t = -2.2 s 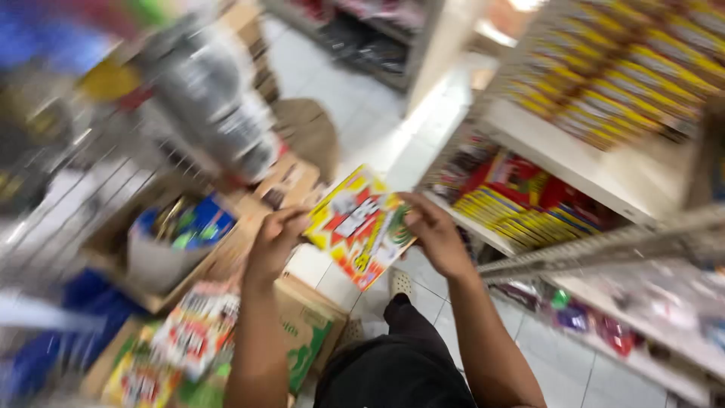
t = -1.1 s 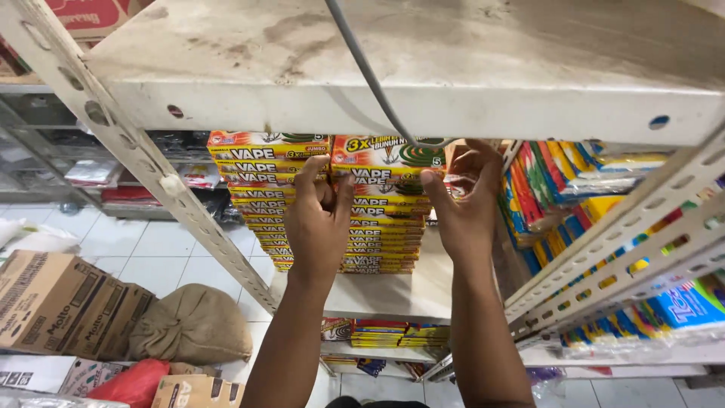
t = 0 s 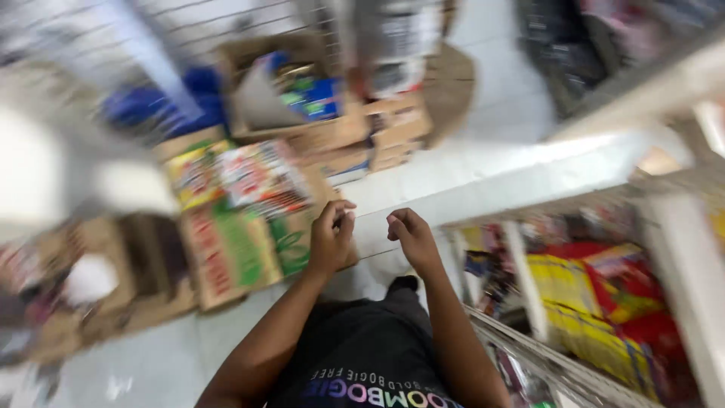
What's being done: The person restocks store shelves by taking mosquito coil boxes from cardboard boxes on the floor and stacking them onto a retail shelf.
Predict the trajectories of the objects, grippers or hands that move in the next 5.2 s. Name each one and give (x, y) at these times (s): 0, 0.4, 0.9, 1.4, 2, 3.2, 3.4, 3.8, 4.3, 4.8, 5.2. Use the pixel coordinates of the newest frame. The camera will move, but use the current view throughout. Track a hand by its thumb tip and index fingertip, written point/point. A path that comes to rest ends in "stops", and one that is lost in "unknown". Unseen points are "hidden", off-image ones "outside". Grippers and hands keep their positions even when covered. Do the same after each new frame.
yellow Vape mosquito coil box: (197, 173) (197, 162) (212, 162) (207, 243) (374, 181) hidden hidden hidden hidden hidden hidden
white Vape mosquito coil box: (256, 173) (256, 173) (256, 173) (256, 173) (256, 173) (256, 173) (256, 173) (256, 173) (256, 173) (256, 173) (270, 180)
left hand: (353, 214)/(353, 208) (222, 188)/(186, 183) (227, 188)/(207, 187) (219, 268)/(212, 272) (328, 173)/(327, 129) unknown
right hand: (393, 219)/(390, 224) (251, 229)/(250, 231) (258, 225)/(255, 228) (252, 237)/(260, 213) (408, 217)/(404, 200) outside outside outside outside (406, 253)/(397, 240) (295, 201)/(300, 190)

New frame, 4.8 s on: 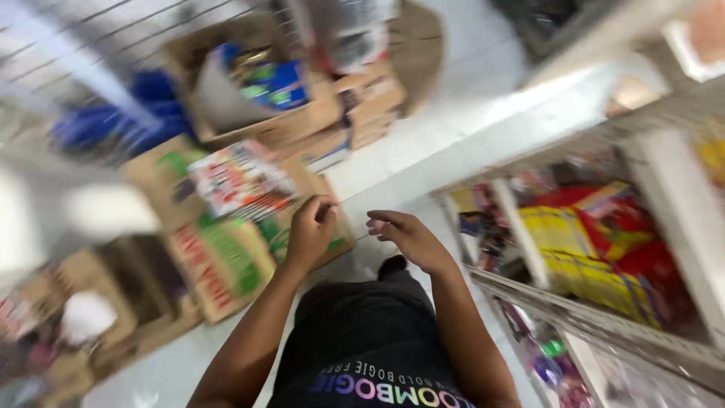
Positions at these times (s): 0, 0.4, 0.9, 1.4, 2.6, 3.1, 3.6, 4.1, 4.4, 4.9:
white Vape mosquito coil box: (231, 178) (244, 180) (296, 196) (674, 327) outside outside outside hidden hidden hidden
left hand: (335, 209)/(336, 204) (247, 208)/(222, 199) (278, 209)/(270, 186) (575, 296)/(593, 236) outside outside outside (446, 230)/(444, 213) (300, 218)/(291, 209) (261, 215)/(236, 210)
right hand: (383, 225)/(374, 214) (272, 196)/(275, 184) (344, 209)/(351, 197) (645, 355)/(637, 333) outside outside outside (493, 257)/(482, 249) (357, 221)/(360, 211) (277, 209)/(285, 193)

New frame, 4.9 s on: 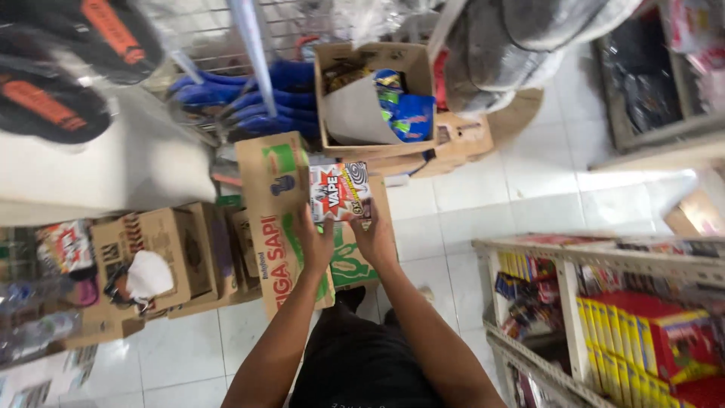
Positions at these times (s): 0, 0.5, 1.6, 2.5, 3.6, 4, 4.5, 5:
white Vape mosquito coil box: (340, 192) (515, 267) outside outside hidden hidden hidden hidden
white Vape mosquito coil box: hidden (352, 198) (352, 198) (352, 198) (352, 198) (351, 202) (373, 227) (550, 355)
left hand: (332, 216)/(310, 203) (469, 237)/(484, 212) outside outside (484, 259)/(482, 247) (331, 228)/(309, 211) (349, 236)/(332, 210) (526, 305)/(533, 266)
right hand: (355, 216)/(365, 203) (523, 287)/(504, 294) outside outside (529, 297)/(520, 284) (383, 226)/(398, 208) (391, 247)/(405, 235) (554, 372)/(537, 372)

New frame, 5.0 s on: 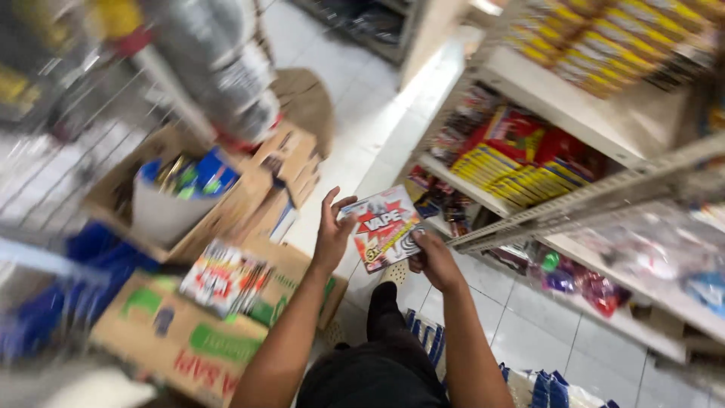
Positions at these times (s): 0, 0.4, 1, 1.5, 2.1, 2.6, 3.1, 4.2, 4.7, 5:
white Vape mosquito coil box: (384, 228) (640, 153) outside outside outside stops
white Vape mosquito coil box: (220, 275) (220, 275) (220, 275) (220, 275) (220, 275) (220, 275) (220, 275) (362, 203) (637, 129) outside
left hand: (354, 218)/(340, 193) (571, 159)/(568, 132) (717, 30)/outside outside (701, 43)/(694, 22) (459, 134)/(455, 126) (288, 273)/(272, 272) (341, 214)/(334, 205) (581, 145)/(569, 101) (682, 73)/(676, 50)
right hand: (419, 231)/(415, 242) (620, 186)/(616, 180) outside outside outside (523, 118)/(515, 108) (340, 234)/(337, 230) (384, 221)/(378, 211) (636, 180)/(625, 175) outside

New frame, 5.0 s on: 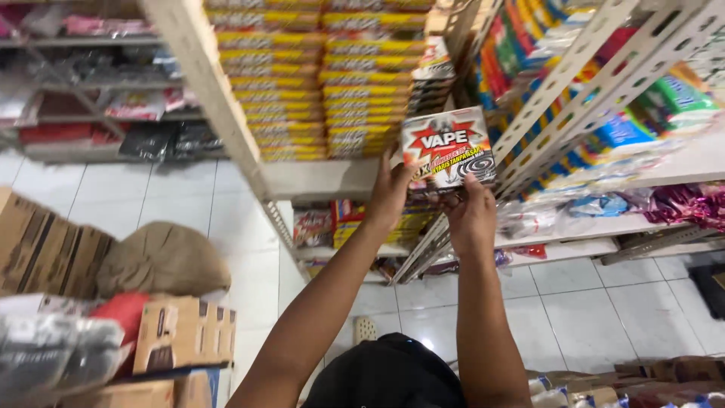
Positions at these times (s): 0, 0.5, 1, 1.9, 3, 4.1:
white Vape mosquito coil box: (447, 148) (460, 48) (448, 4) (437, 32) hidden hidden
white Vape mosquito coil box: hidden hidden hidden hidden outside (225, 343)
left hand: (413, 165)/(404, 143) (419, 90)/(449, 90) (438, 74)/(422, 60) (397, 180)/(401, 172) outside (262, 350)/(241, 328)
right hand: (472, 178)/(459, 178) (458, 95)/(468, 92) (449, 23)/(470, 25) (411, 158)/(406, 148) outside (308, 311)/(303, 322)

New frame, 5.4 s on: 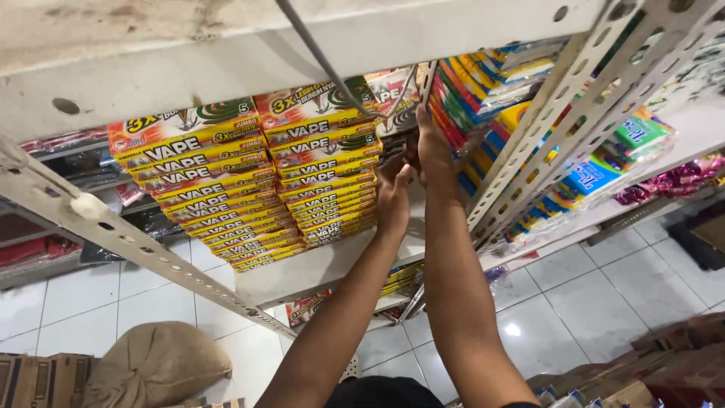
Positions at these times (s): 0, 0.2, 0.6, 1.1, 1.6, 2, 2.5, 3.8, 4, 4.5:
white Vape mosquito coil box: (393, 100) (390, 118) (385, 113) hidden hidden hidden hidden hidden hidden hidden
left hand: (407, 172)/(385, 158) (407, 175)/(376, 163) (405, 173)/(379, 162) (371, 320)/(366, 302) outside outside outside outside outside outside
right hand: (425, 109)/(423, 111) (403, 115)/(418, 121) (402, 116)/(424, 116) (391, 301)/(380, 292) outside outside outside outside outside outside

